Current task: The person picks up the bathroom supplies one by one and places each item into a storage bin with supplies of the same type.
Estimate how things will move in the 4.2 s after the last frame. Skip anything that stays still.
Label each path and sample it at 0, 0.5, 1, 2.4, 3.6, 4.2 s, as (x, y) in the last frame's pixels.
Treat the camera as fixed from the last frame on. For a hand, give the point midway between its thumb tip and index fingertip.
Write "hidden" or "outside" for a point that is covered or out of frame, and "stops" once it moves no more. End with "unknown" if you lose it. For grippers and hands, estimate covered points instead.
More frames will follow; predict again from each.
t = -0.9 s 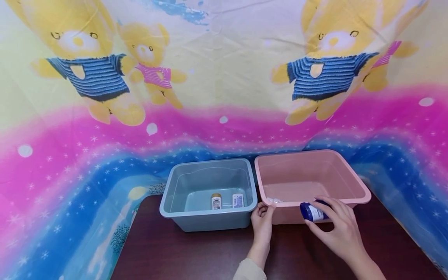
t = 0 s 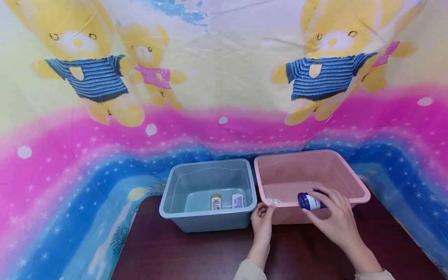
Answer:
dark blue bottle with white label: (311, 201) (310, 196) (311, 193) (313, 189) (314, 186) (314, 184)
right hand: (309, 201) (307, 197) (309, 194) (311, 190) (312, 186) (312, 185)

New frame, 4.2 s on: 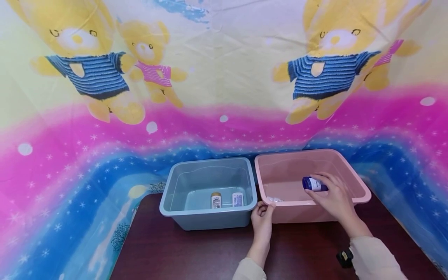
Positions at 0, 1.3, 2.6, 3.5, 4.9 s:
dark blue bottle with white label: (315, 184) (314, 180) (316, 178) (316, 178) (317, 199)
right hand: (312, 185) (311, 180) (313, 179) (312, 179) (314, 174)

